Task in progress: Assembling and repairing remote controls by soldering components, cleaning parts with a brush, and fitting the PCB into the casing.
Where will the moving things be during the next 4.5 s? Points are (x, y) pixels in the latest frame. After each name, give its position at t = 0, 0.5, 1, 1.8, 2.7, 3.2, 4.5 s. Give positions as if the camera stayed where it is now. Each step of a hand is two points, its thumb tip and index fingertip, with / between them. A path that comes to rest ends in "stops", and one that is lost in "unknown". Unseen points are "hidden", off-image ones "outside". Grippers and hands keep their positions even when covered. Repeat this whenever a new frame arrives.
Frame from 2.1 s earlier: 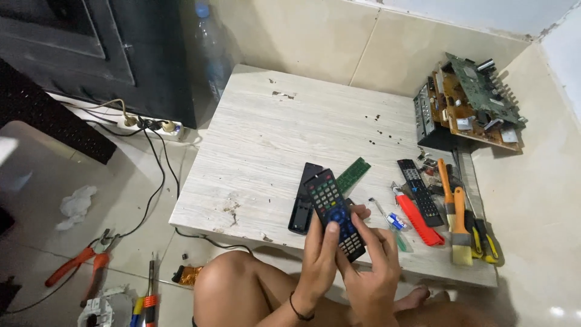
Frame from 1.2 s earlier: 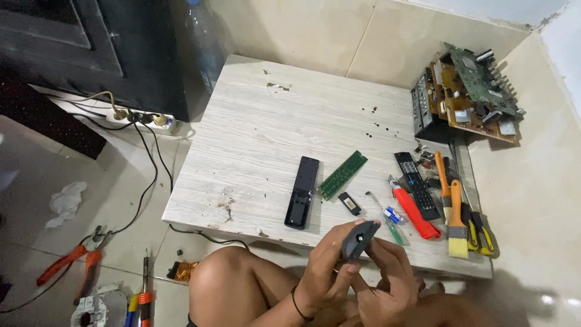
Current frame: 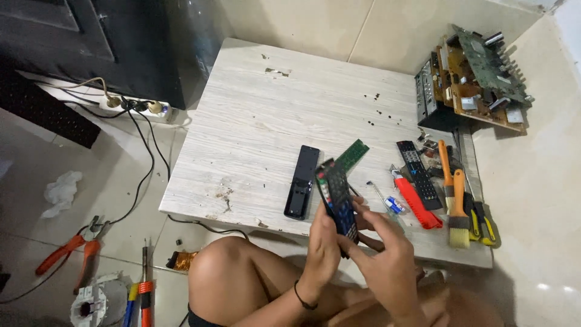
remote front panel with blue buttons: (340, 205) (351, 123) (313, 105) (296, 124) stops
black remote back casing with green PCB: (328, 202) (288, 177) (285, 174) (299, 175) (325, 191) (325, 195) (327, 200)
black remote front panel with grey buttons: (418, 175) (418, 175) (418, 175) (425, 156) (362, 174) (326, 188) (320, 197)
left hand: (329, 220)/(345, 191) (287, 171)/(295, 161) (282, 167)/(291, 158) (299, 169)/(306, 160) (317, 186)/(329, 172) (322, 189)/(331, 171) (332, 197)/(343, 186)
right hand: (340, 241)/(357, 209) (352, 144)/(344, 152) (324, 120)/(322, 116) (426, 179)/(436, 167) (364, 206)/(365, 184) (331, 220)/(342, 189) (335, 233)/(342, 200)

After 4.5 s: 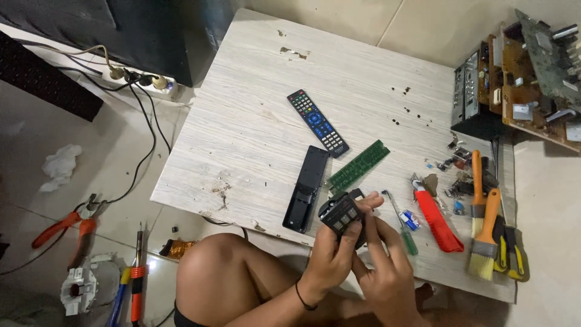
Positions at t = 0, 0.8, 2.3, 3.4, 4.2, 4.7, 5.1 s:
black remote back casing with green PCB: (350, 218) (356, 242) (327, 215) (313, 226) (334, 216) (328, 217) (334, 216)
black remote front panel with grey buttons: (343, 217) (348, 245) (323, 219) hidden (330, 219) (326, 218) (323, 218)
left hand: (359, 221)/(374, 208) (371, 243)/(377, 222) (269, 178)/(303, 182) (276, 180)/(301, 202) (308, 171)/(331, 175) (296, 169)/(321, 174) (297, 176)/(323, 179)
right hand: (353, 252)/(366, 218) (349, 261)/(362, 230) (351, 254)/(354, 227) (327, 255)/(336, 227) (355, 250)/(357, 227) (368, 252)/(358, 229) (365, 254)/(363, 231)

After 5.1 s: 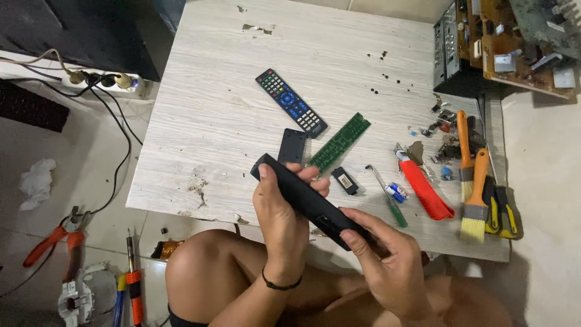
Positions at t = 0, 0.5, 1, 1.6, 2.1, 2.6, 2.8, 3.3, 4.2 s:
black remote back casing with green PCB: (309, 204) (290, 214) (279, 216) (272, 217) hidden hidden hidden hidden hidden
black remote front panel with grey buttons: (296, 209) (291, 209) (281, 211) (275, 211) (332, 191) (343, 188) (348, 180) (353, 200) (361, 249)
left hand: (261, 170)/(293, 167) (235, 180)/(270, 184) (219, 180)/(256, 189) (209, 185)/(252, 193) (300, 169)/(327, 154) (337, 191)/(350, 183) (343, 200)/(358, 182) (343, 214)/(352, 196) (345, 268)/(343, 231)
right hand: (345, 239)/(342, 215) (325, 251)/(324, 222) (316, 258)/(316, 223) (313, 257)/(315, 222) (335, 230)/(343, 201) (346, 226)/(349, 210) (347, 226)/(352, 193) (368, 221)/(354, 205) (383, 279)/(358, 256)

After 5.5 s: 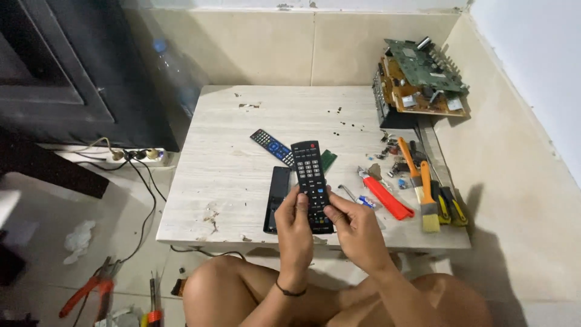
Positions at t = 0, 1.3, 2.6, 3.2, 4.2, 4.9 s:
black remote back casing with green PCB: hidden hidden (284, 224) (308, 215) (328, 225) (326, 228)
black remote front panel with grey buttons: (312, 186) (307, 213) hidden hidden (328, 221) (327, 223)
left hand: (304, 195)/(313, 184) (297, 191)/(305, 182) (235, 199)/(260, 203) (262, 199)/(297, 181) (322, 229)/(314, 215) (315, 228)/(305, 219)
right hand: (327, 212)/(323, 191) (334, 220)/(327, 220) (315, 254)/(314, 230) (332, 238)/(332, 222) (341, 240)/(346, 222) (342, 245)/(349, 224)

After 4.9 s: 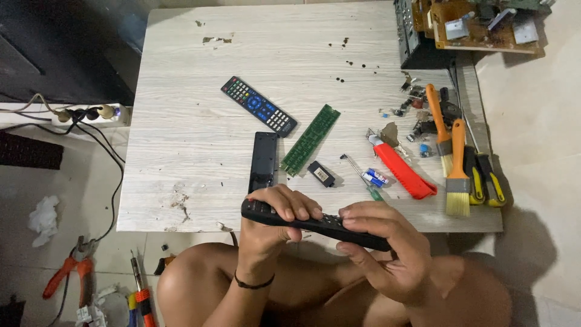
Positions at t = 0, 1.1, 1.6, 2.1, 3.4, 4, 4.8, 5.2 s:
black remote back casing with green PCB: (316, 230) (304, 231) (300, 232) (299, 232) (310, 225) (318, 211) (307, 199) (311, 210)
black remote front panel with grey buttons: (317, 223) (304, 221) (300, 222) (301, 223) (310, 217) hidden hidden hidden
left hand: (299, 239)/(285, 220) (300, 241)/(284, 216) (299, 246)/(280, 220) (311, 244)/(293, 219) (325, 240)/(301, 203) (331, 228)/(317, 204) (298, 208)/(289, 183) (316, 222)/(301, 200)
right hand: (338, 248)/(349, 222) (343, 255)/(354, 226) (350, 250)/(363, 235) (335, 247)/(342, 230) (339, 241)/(349, 225) (349, 228)/(352, 212) (340, 222)/(335, 196) (331, 229)/(340, 210)

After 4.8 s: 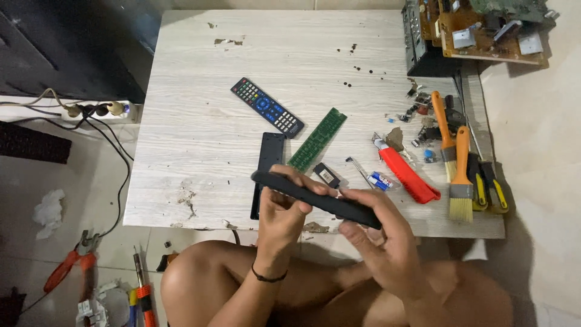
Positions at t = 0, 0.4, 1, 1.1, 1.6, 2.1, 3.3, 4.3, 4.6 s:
black remote back casing with green PCB: (317, 199) (321, 210) (328, 208) (324, 211) (310, 215) hidden hidden (316, 191) hidden
black remote front panel with grey buttons: hidden hidden hidden hidden (312, 222) (332, 205) (318, 191) (321, 187) (332, 183)
left hand: (309, 206)/(300, 183) (326, 221)/(312, 200) (309, 210)/(314, 193) (298, 209)/(305, 192) (280, 198)/(294, 193) (322, 209)/(314, 190) (318, 194)/(306, 161) (303, 183)/(300, 150) (320, 199)/(311, 152)
right hand: (348, 223)/(344, 198) (340, 230)/(349, 211) (350, 226)/(356, 209) (346, 225)/(352, 209) (326, 226)/(339, 217) (347, 212)/(351, 193) (327, 219)/(324, 211) (333, 235)/(324, 197) (338, 231)/(335, 188)

